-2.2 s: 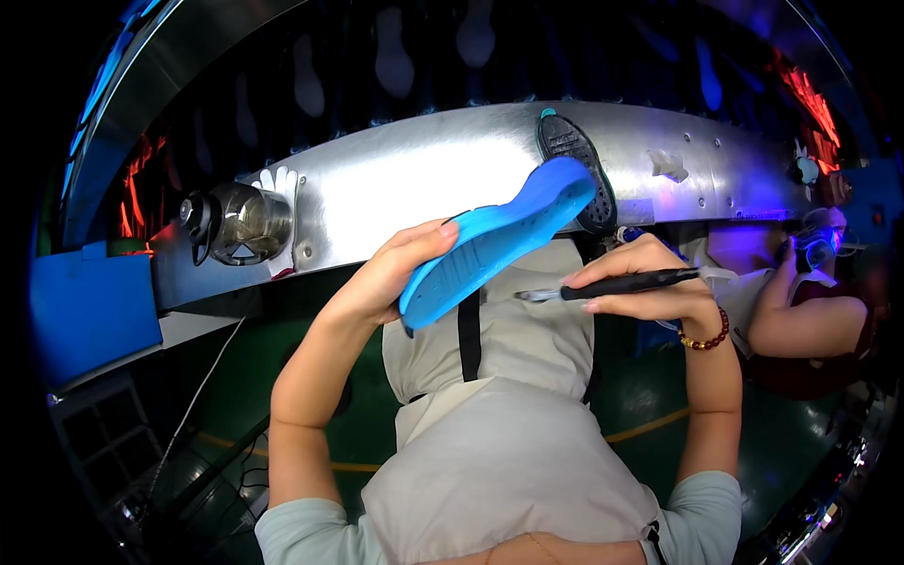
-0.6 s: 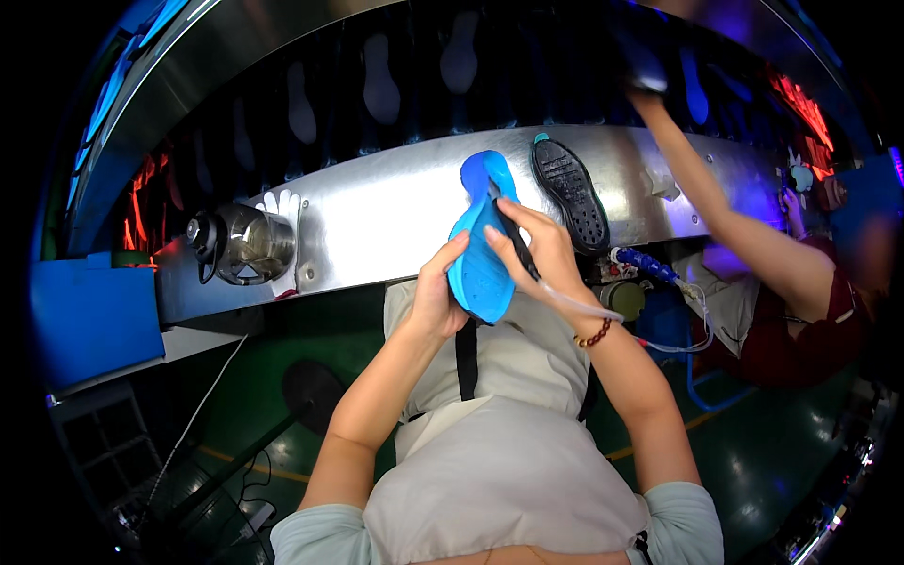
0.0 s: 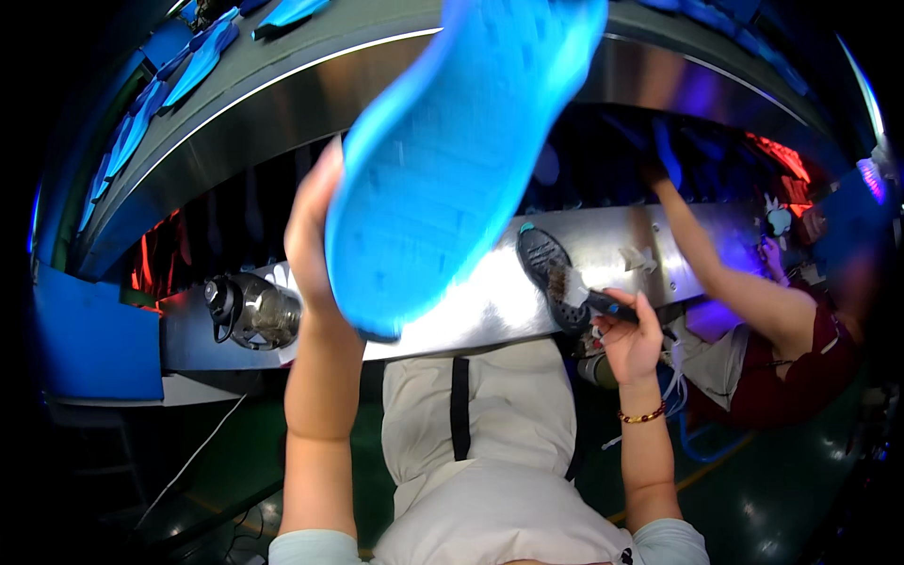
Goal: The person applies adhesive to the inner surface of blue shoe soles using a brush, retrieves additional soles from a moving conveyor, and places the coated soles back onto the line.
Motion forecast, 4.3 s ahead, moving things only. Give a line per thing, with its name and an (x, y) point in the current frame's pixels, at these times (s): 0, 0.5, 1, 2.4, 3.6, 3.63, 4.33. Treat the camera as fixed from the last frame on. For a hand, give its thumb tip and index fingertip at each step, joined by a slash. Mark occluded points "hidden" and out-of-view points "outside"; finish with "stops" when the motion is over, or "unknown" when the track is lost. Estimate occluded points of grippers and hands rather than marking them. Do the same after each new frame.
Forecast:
blue shoe sole: (459, 148) outside outside outside hidden hidden hidden
blue shoe sole: hidden outside outside (442, 324) (400, 307) (402, 307) (499, 292)
black glue brush with tube: (600, 301) (619, 303) (613, 314) (531, 390) (552, 394) (550, 401) (546, 410)
left hand: (327, 162)/(388, 130) outside outside (384, 308)/(461, 299) (329, 316)/(418, 266) (328, 318)/(415, 268) (426, 332)/(476, 308)
right hand: (643, 297)/(607, 292) (623, 308)/(618, 292) (617, 316)/(615, 303) (509, 392)/(500, 377) (536, 412)/(522, 397) (542, 419)/(527, 406) (535, 421)/(517, 405)

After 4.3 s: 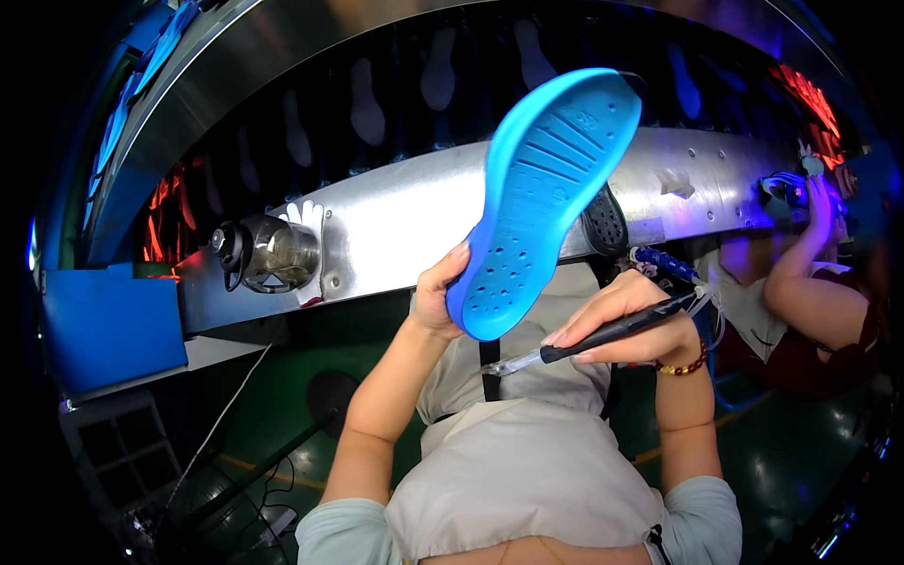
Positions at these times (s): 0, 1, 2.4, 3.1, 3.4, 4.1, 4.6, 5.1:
blue shoe sole: (538, 202) (521, 269) (445, 234) (500, 198) (504, 169) (553, 279) (550, 229) (526, 216)
black glue brush with tube: (593, 336) (610, 295) (594, 361) (570, 333) (577, 300) (616, 340) (581, 273) (590, 230)
left hand: (457, 245)/(512, 220) (442, 252)/(484, 256) (355, 210)/(451, 173) (444, 222)/(489, 197) (429, 206)/(479, 175) (524, 246)/(536, 263) (491, 218)/(531, 222) (475, 221)/(512, 216)
right hand: (580, 350)/(561, 329) (605, 315)/(592, 298) (574, 374)/(563, 359) (562, 347)/(553, 325) (566, 322)/(556, 298) (602, 342)/(585, 337) (578, 280)/(561, 268) (583, 218)/(575, 213)

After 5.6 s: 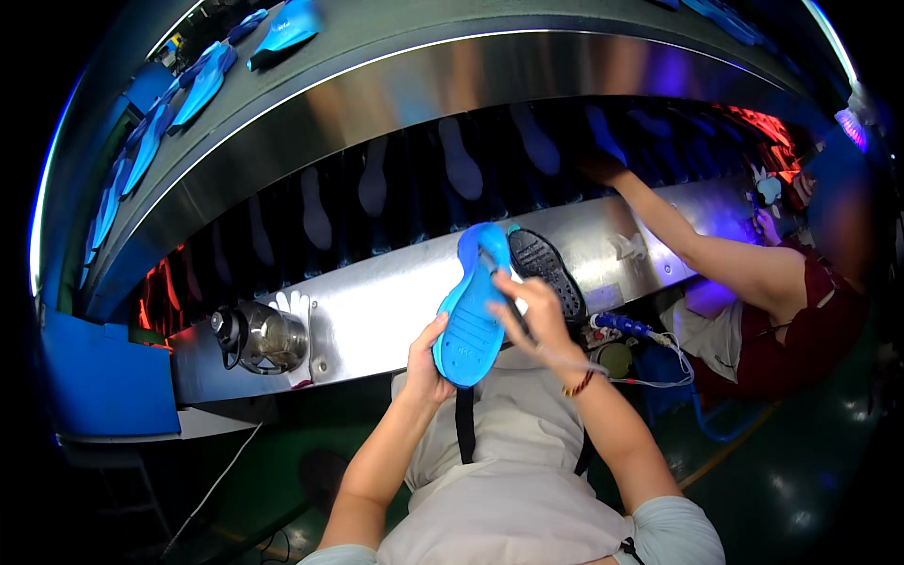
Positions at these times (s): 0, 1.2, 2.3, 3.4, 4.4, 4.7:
blue shoe sole: (475, 304) (259, 66) stops
blue shoe sole: hidden outside (500, 104) (442, 314) (416, 305) (404, 295)
black glue brush with tube: (508, 297) (610, 307) (612, 289) (496, 359) (530, 366) (540, 377)
left hand: (444, 315)/(473, 307) outside (438, 206)/(453, 172) (387, 310)/(443, 282) (345, 314)/(433, 268) (328, 305)/(406, 256)
right hand: (494, 308)/(500, 283) (625, 296)/(607, 287) (610, 288)/(606, 277) (481, 362)/(477, 345) (519, 386)/(503, 370) (528, 395)/(514, 378)

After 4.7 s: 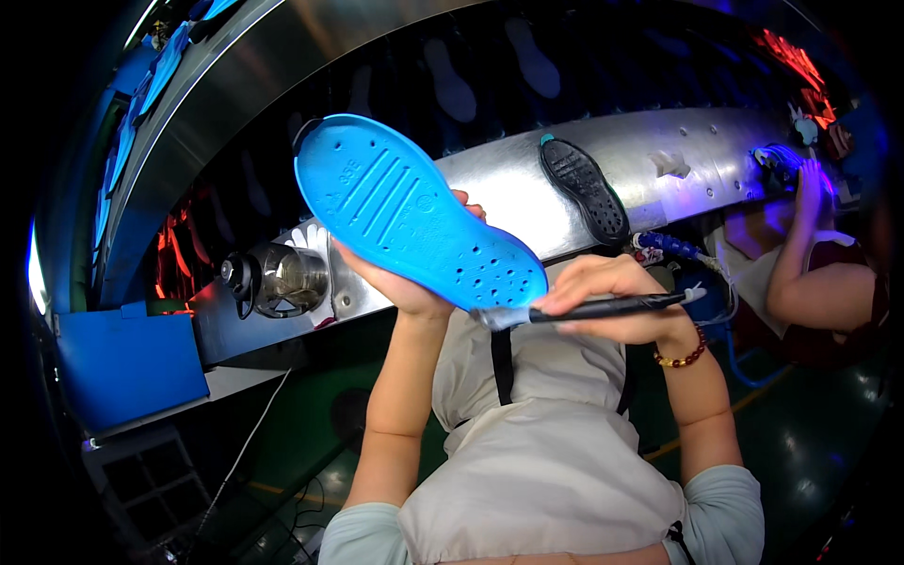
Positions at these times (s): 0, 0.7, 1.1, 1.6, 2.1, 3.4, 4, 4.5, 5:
blue shoe sole: (420, 218) (504, 185) (556, 251) (531, 281) (473, 248) (499, 167) (509, 142) (582, 235) (563, 253)
black glue brush with tube: (579, 309) (569, 306) (606, 334) (616, 305) (604, 282) (579, 273) (598, 282) (627, 315) (654, 267)
left hand: (334, 239)/(419, 173) (434, 243)/(486, 214) (490, 254)/(526, 260) (475, 259)/(503, 269) (382, 227)/(455, 196) (424, 220)/(498, 173) (434, 189)/(490, 158) (527, 204)/(547, 217) (523, 221)/(527, 245)
right hand: (566, 329)/(551, 310) (558, 325)/(545, 302) (595, 361)/(577, 351) (609, 324)/(592, 312) (604, 300)/(593, 275) (581, 283)/(566, 260) (584, 297)/(566, 276) (616, 324)/(598, 317) (646, 283)/(631, 271)

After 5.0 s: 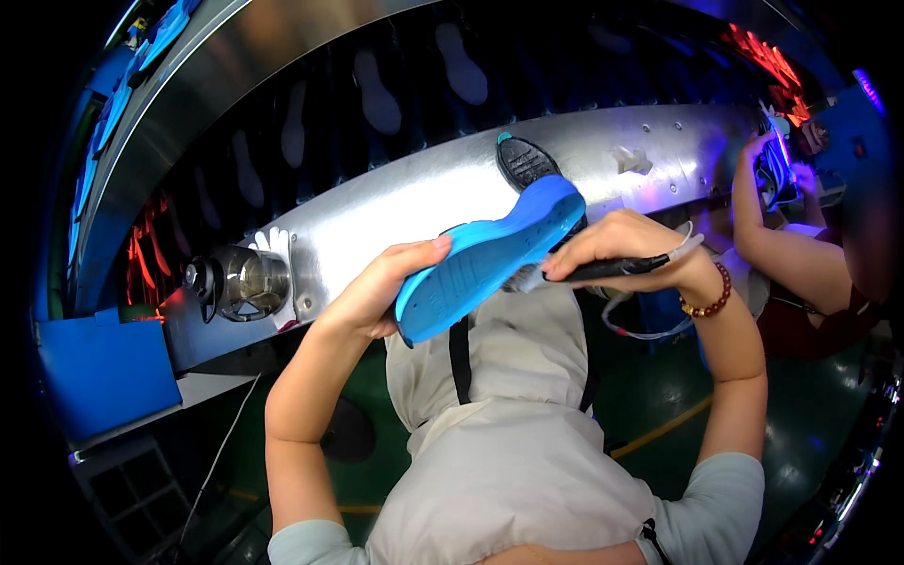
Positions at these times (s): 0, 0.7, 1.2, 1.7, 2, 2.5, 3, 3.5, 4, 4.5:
blue shoe sole: (492, 258) (487, 211) (475, 219) outside outside stops
blue shoe sole: hidden hidden hidden hidden outside outside outside outside outside (496, 226)
black glue brush with tube: (586, 270) (515, 190) (564, 162) (601, 220) (593, 218) (603, 220) (587, 195) (577, 187) (606, 195) (599, 192)
left hand: (447, 230)/(462, 249) (462, 218)/(482, 222) (429, 219)/(455, 222) outside outside outside outside outside outside (432, 202)/(520, 203)
right hand: (578, 287)/(561, 274) (489, 179)/(498, 204) (559, 145)/(550, 161) (615, 213)/(601, 211) (602, 211)/(588, 207) (604, 206)/(588, 206) (582, 181)/(566, 184) (574, 175)/(559, 170) (603, 194)/(596, 183) (606, 193)/(595, 176)

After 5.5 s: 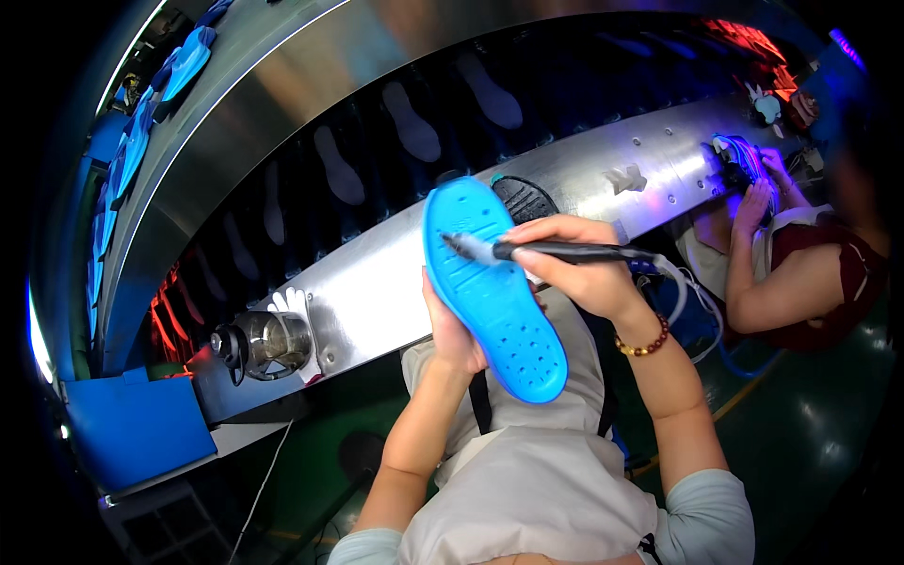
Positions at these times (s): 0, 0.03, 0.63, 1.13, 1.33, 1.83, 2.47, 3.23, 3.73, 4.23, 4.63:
blue shoe sole: (493, 290) (496, 291) (411, 267) (392, 259) (400, 255) (524, 261) (494, 305) (435, 295) (409, 289) (400, 272) (439, 231)
black glue brush with tube: (537, 250) (534, 260) (557, 347) (543, 339) (538, 313) (544, 367) (585, 346) (525, 400) (539, 354) (544, 337) (532, 350)
left hand: (417, 268)/(498, 245) (416, 269)/(493, 243) (343, 296)/(426, 232) (317, 290)/(399, 224) (326, 274)/(418, 212) (444, 286)/(489, 271) (427, 295)/(466, 299) (363, 281)/(434, 245) (317, 297)/(395, 235) (308, 267)/(393, 214) (389, 287)/(423, 244)
right hand: (519, 275)/(511, 260) (514, 280)/(506, 263) (544, 367)/(529, 353) (541, 351)/(526, 335) (550, 326)/(533, 307) (539, 382)/(522, 371) (576, 362)/(554, 356) (516, 388)/(507, 382) (531, 375)/(514, 361) (550, 351)/(534, 334) (525, 370)/(512, 353)

